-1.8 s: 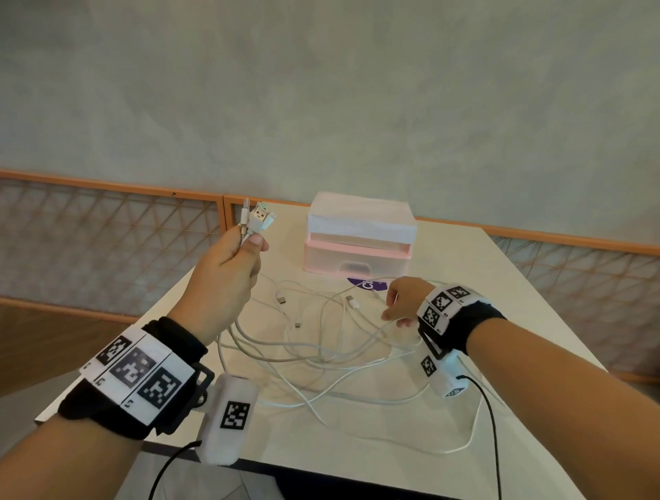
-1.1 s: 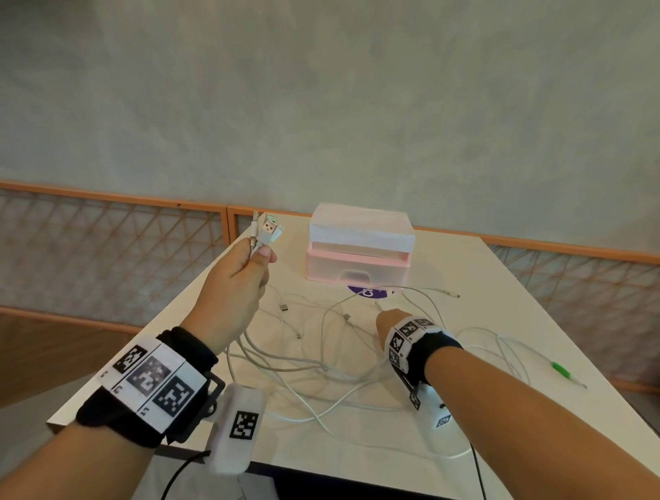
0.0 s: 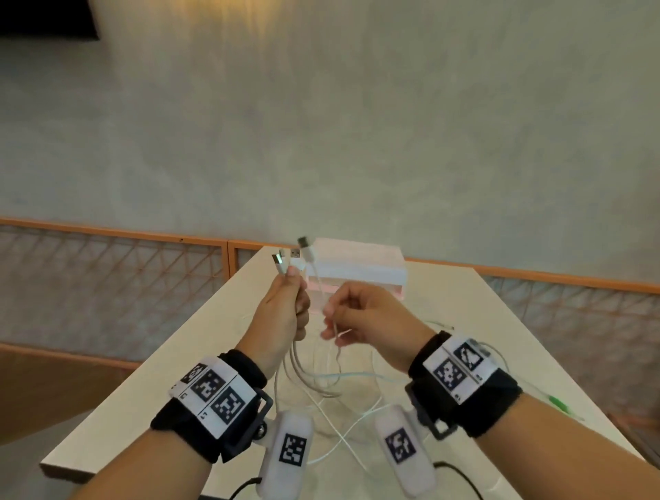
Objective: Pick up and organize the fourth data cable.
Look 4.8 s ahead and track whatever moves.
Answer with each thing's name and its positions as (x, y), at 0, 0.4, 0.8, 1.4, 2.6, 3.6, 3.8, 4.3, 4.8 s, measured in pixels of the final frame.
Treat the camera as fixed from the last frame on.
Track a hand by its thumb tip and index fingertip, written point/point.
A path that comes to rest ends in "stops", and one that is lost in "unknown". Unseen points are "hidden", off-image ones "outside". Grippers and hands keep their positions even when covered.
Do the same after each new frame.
bunch of white data cables: (297, 366) (305, 372) (301, 373) (252, 388) (246, 395) (252, 386) (244, 394) (237, 407) (231, 394)
white data cable: (333, 325) (321, 339) (331, 339) (359, 284) (434, 308) (438, 282) (410, 331) hidden hidden
white data cable: (264, 333) (264, 333) (264, 333) (264, 333) (264, 333) (264, 333) (264, 333) (264, 333) (253, 320)
left hand: (293, 265)/(304, 289) (303, 275)/(318, 291) (300, 270)/(318, 291) (265, 270)/(265, 297) (234, 269)/(238, 294) (242, 270)/(249, 295) (247, 279)/(252, 301) (243, 299)/(247, 320) (229, 295)/(235, 314)
right hand: (322, 310)/(330, 310) (307, 320)/(316, 328) (319, 332)/(322, 338) (389, 270)/(381, 273) (471, 303)/(468, 301) (504, 288)/(488, 271) (481, 336)/(463, 335) (314, 321)/(282, 316) (285, 343)/(271, 337)

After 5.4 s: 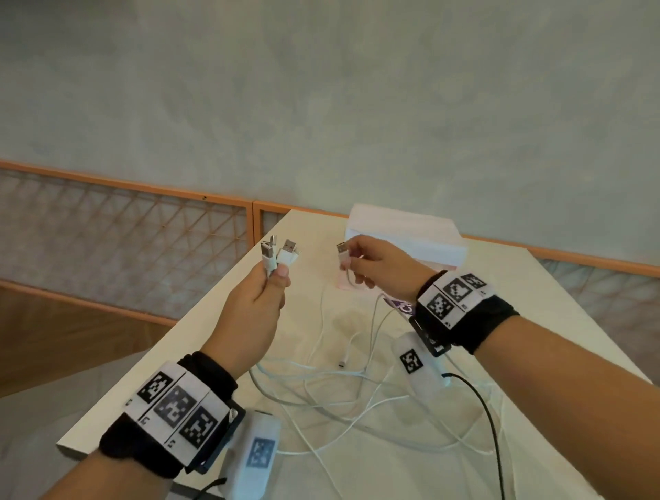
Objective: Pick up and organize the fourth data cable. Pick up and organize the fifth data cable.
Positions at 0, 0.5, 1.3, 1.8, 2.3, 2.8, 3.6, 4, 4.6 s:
bunch of white data cables: (284, 390) (355, 409) (408, 410) (358, 380) (316, 381) (311, 382) (353, 391) (370, 370) (353, 334)
white data cable: (335, 289) (568, 351) outside (552, 376) (625, 275) outside hidden hidden hidden
left hand: (280, 264)/(286, 289) (370, 256)/(370, 283) (448, 264)/(455, 293) (345, 221)/(357, 252) (309, 220)/(322, 250) (296, 230)/(308, 254) (348, 247)/(371, 244) (374, 239)/(381, 268) (343, 219)/(344, 264)
right hand: (343, 257)/(341, 257) (453, 241)/(452, 241) (453, 280)/(478, 275) (482, 316)/(472, 334) (616, 208)/(589, 210) (629, 233)/(606, 243) (565, 366)/(545, 359) (384, 349)/(366, 303) (336, 346)/(334, 323)

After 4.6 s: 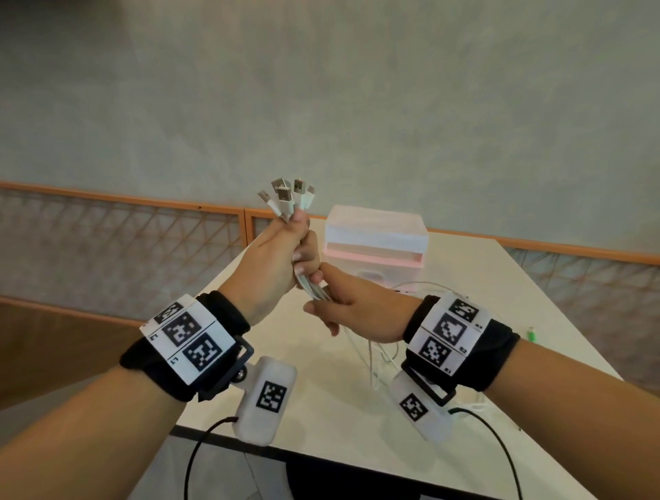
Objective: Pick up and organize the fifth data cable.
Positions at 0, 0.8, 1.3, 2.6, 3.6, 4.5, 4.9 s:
bunch of white data cables: (315, 292) (336, 254) (342, 297) (337, 245) (371, 299) (362, 349) (346, 304)
left hand: (301, 206)/(302, 237) (277, 142)/(281, 171) (306, 194)/(307, 210) (332, 179)/(338, 191) (365, 258)/(359, 272) (338, 234)/(336, 247) (354, 216)/(355, 239)
right hand: (303, 304)/(304, 290) (438, 275)/(457, 286) (483, 255)/(492, 265) (468, 267)/(492, 286) (475, 328)/(475, 270) (432, 299)/(416, 245) (321, 334)/(315, 333)

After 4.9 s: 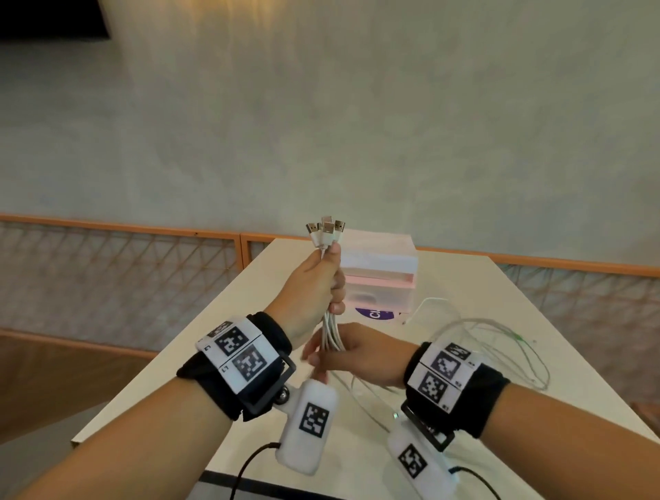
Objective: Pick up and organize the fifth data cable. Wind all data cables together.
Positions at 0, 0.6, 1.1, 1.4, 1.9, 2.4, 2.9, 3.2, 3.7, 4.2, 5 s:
bunch of white data cables: (331, 330) (343, 339) (367, 311) (368, 307) (349, 317) (338, 316) (339, 321) (349, 326) (350, 328) (344, 327) (353, 325)
left hand: (336, 243)/(337, 266) (333, 268)/(332, 293) (386, 300)/(373, 301) (386, 316)/(360, 291) (360, 313)/(358, 335) (353, 292)/(342, 332) (359, 301)/(356, 327) (377, 313)/(358, 349) (384, 318)/(362, 344) (372, 306)/(354, 336) (380, 298)/(362, 329)
right hand: (307, 361)/(301, 361) (370, 326)/(373, 305) (379, 276)/(378, 289) (374, 271)/(371, 283) (380, 306)/(389, 302) (409, 302)/(423, 298) (409, 296)/(409, 293) (392, 304)/(389, 294) (395, 290)/(395, 289) (400, 298)/(403, 298) (396, 301)/(399, 312)

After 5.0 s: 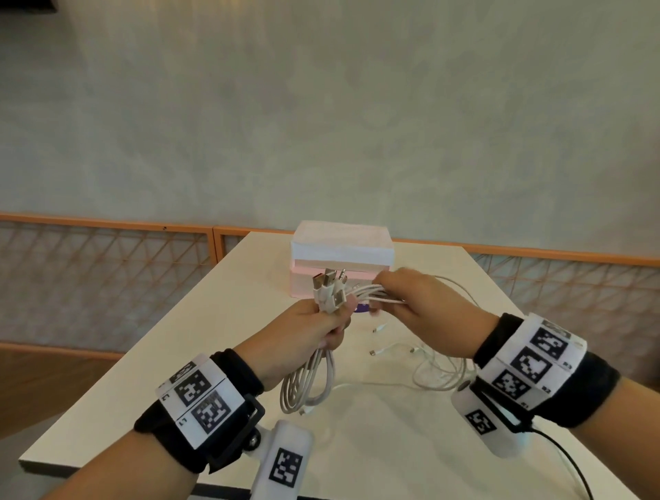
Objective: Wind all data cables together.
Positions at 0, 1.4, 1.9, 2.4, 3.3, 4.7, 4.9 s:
bunch of white data cables: (326, 322) (351, 318) (377, 307) (411, 321) (359, 309) (304, 279) (336, 298)
left hand: (353, 293)/(335, 325) (387, 305)/(389, 314) (377, 326)/(391, 303) (382, 314)/(352, 274) (356, 262)/(353, 262) (325, 243)/(320, 265) (355, 278)/(362, 283)
right hand: (370, 295)/(373, 306) (359, 262)/(337, 258) (340, 294)/(353, 259) (372, 280)/(375, 275) (339, 338)/(351, 333) (365, 314)/(353, 311) (349, 320)/(338, 322)

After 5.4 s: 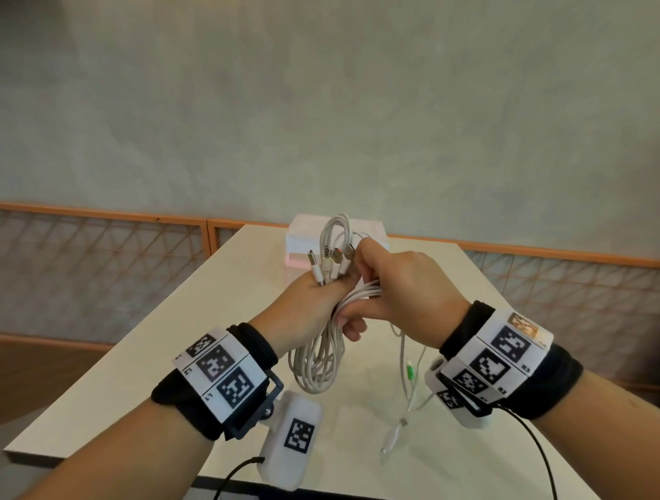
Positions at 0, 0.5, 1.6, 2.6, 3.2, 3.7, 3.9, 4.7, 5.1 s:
bunch of white data cables: (330, 307) (315, 309) (266, 293) (360, 345) (375, 361) (336, 342) (350, 350) (358, 350) (365, 354)
left hand: (361, 266)/(373, 295) (349, 304)/(342, 332) (294, 271)/(286, 288) (396, 353)/(380, 373) (406, 376)/(380, 391) (362, 295)/(356, 328) (386, 305)/(375, 341) (398, 318)/(382, 347) (392, 375)/(398, 384)
right hand: (338, 316)/(370, 278) (377, 306)/(390, 294) (402, 302)/(415, 317) (372, 247)/(361, 279) (378, 258)/(382, 269) (418, 271)/(425, 252) (383, 303)/(373, 245) (393, 303)/(331, 302) (355, 329)/(339, 322)

